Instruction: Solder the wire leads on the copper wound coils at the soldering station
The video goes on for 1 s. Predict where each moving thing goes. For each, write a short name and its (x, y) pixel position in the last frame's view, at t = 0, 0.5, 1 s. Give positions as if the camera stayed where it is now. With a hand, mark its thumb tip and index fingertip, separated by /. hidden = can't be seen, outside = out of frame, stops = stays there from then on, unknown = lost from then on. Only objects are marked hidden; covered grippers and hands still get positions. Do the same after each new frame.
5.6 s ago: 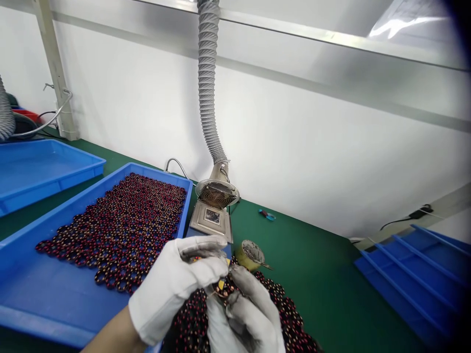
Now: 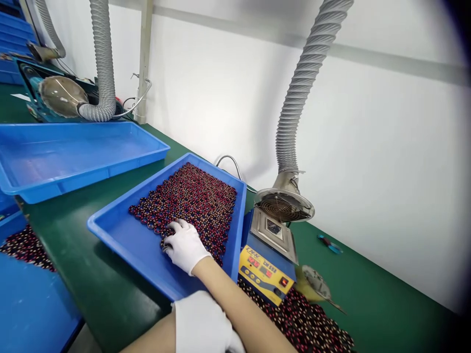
small dark hand tool: hidden (228, 335) (228, 312)
left hand: outside outside (257, 332)/(250, 336)
right hand: (163, 249)/(164, 247) (250, 308)/(241, 297) (266, 327)/(268, 330)

